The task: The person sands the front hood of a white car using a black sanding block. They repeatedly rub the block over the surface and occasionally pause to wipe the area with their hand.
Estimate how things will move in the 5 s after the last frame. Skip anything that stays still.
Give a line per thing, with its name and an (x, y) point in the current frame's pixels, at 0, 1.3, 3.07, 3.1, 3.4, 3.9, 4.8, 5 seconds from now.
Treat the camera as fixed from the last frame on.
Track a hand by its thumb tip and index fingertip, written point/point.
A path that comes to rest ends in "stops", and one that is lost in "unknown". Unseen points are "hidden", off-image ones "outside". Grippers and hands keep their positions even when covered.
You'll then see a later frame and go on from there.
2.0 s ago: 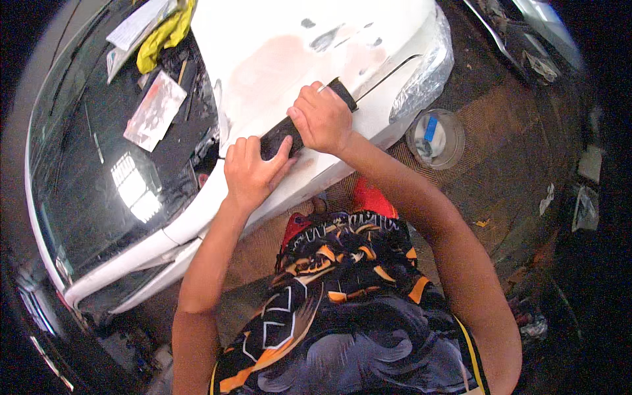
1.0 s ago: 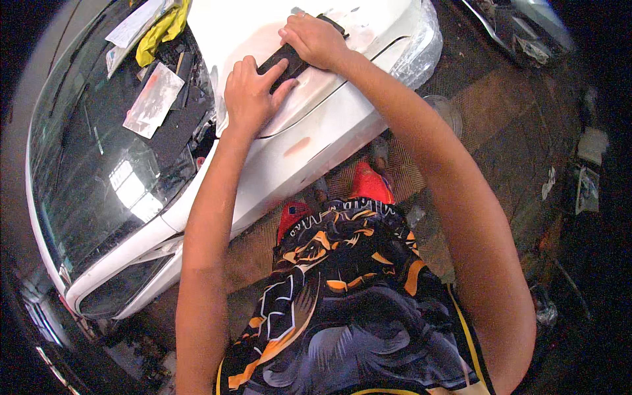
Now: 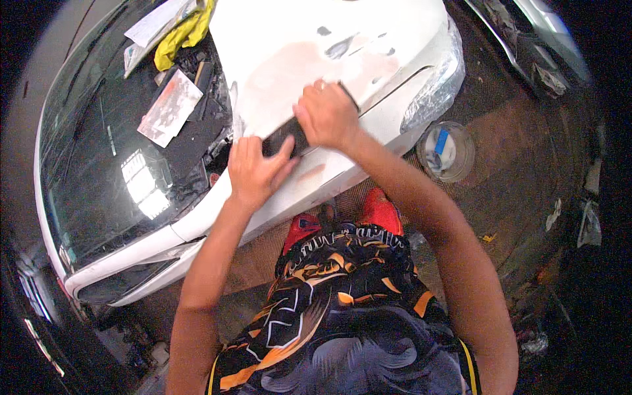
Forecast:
black sanding block: (301, 126) (319, 128) (302, 113) (303, 125) (315, 72) (327, 25) (323, 32) (323, 32)
left hand: (293, 155)/(291, 134) (307, 157)/(311, 139) (287, 151)/(285, 132) (287, 159)/(286, 140) (290, 98)/(283, 63) (181, 172)/(161, 170) (175, 178)/(157, 182) (174, 177)/(156, 182)
right hand: (294, 109)/(305, 105) (316, 109)/(323, 106) (290, 93)/(301, 93) (290, 99)/(300, 99) (311, 36)/(320, 44) outside/(338, 5) (281, 182)/(260, 153) (335, 129)/(320, 95)

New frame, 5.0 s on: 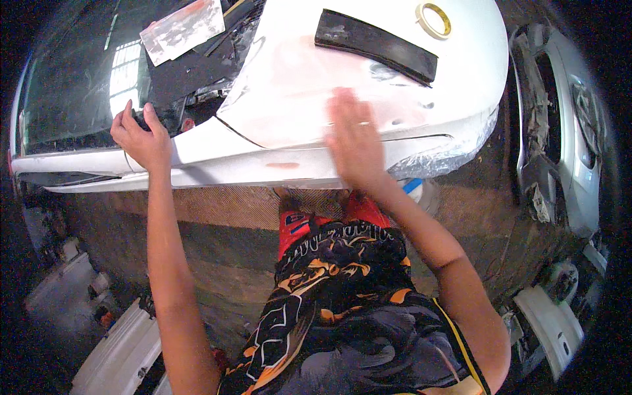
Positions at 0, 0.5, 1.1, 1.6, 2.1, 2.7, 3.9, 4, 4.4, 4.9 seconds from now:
black sanding block: (377, 44) (377, 44) (377, 44) (377, 44) (377, 44) (377, 44) (440, 134) (464, 199) (429, 245) (402, 202)
left hand: (148, 105)/(129, 101) (149, 102)/(127, 100) (147, 101)/(125, 100) (147, 100)/(127, 100) (146, 101)/(125, 102) (150, 99)/(127, 100) (146, 95)/(125, 96) (140, 98)/(120, 98) (381, 239)/(382, 234) (392, 179)/(395, 178)
right hand: (327, 139)/(333, 101) (271, 163)/(271, 117) (367, 146)/(381, 114) (255, 152)/(256, 107) (369, 116)/(383, 83) (256, 155)/(253, 109) (429, 144)/(441, 111) (464, 196)/(477, 173) (443, 228)/(430, 226) (411, 192)/(410, 190)

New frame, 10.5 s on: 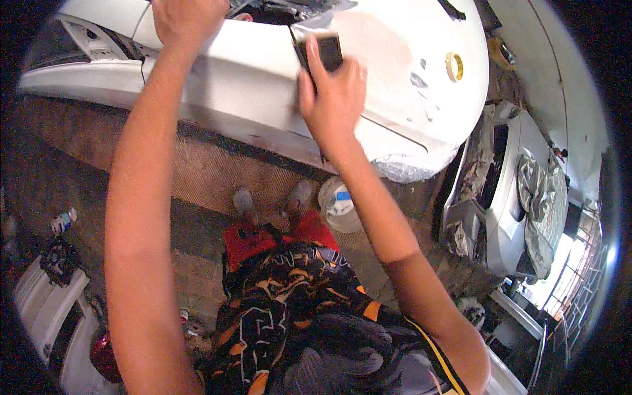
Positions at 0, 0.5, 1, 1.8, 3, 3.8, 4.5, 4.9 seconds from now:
black sanding block: (328, 94) (335, 93) (376, 106) (372, 87) (368, 88) (371, 97) (369, 98) (373, 103)
left hand: outside outside outside outside outside (275, 5)/(251, 13) outside (291, 7)/(278, 7)
right hand: (307, 82)/(313, 46) (311, 81)/(313, 47) (361, 115)/(339, 94) (344, 98)/(322, 86) (341, 98)/(318, 84) (337, 102)/(324, 86) (332, 104)/(321, 88) (337, 108)/(327, 92)

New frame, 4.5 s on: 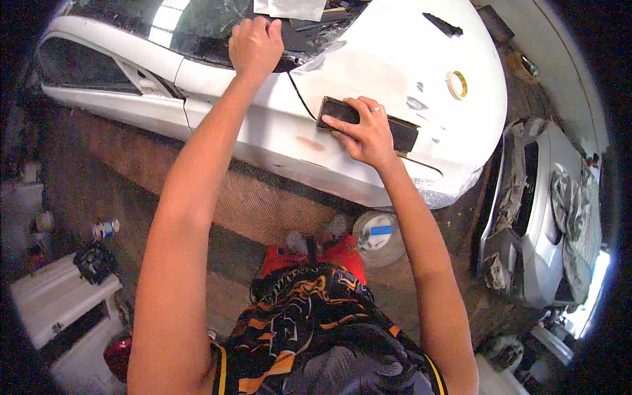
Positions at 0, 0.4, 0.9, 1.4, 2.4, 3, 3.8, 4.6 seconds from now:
black sanding block: (368, 125) (372, 130) (366, 129) (363, 124) (350, 95) (368, 130) (363, 109) (354, 108)
left hand: (277, 19)/(263, 28) (296, 54)/(286, 54) (297, 49)/(287, 50) (285, 51)/(279, 48) (287, 47)/(279, 51) (286, 46)/(276, 48) (287, 43)/(280, 47) (279, 43)/(273, 49)
right hand: (339, 134)/(324, 120) (342, 137)/(329, 123) (340, 138)/(324, 124) (336, 129)/(316, 117) (314, 97)/(303, 81) (340, 136)/(325, 123) (334, 112)/(314, 98) (328, 115)/(306, 102)

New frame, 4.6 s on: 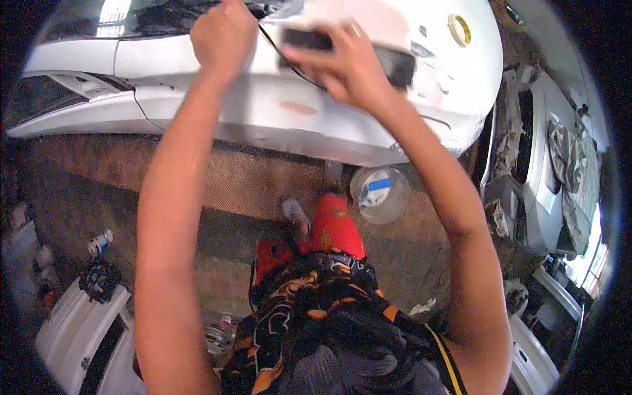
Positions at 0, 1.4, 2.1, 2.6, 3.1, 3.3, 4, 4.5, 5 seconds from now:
black sanding block: (348, 57) (349, 62) (358, 61) (356, 59) (332, 31) (374, 84) (366, 71) (369, 62) (357, 46)
left hand: outside/(229, 3) outside outside outside outside outside (216, 0)/outside outside outside
right hand: (313, 71)/(283, 58) (312, 74)/(282, 63) (320, 79)/(299, 64) (307, 72)/(286, 54) (294, 42)/(274, 17) (344, 102)/(331, 76) (340, 89)/(320, 63) (340, 81)/(321, 54) (327, 62)/(310, 35)

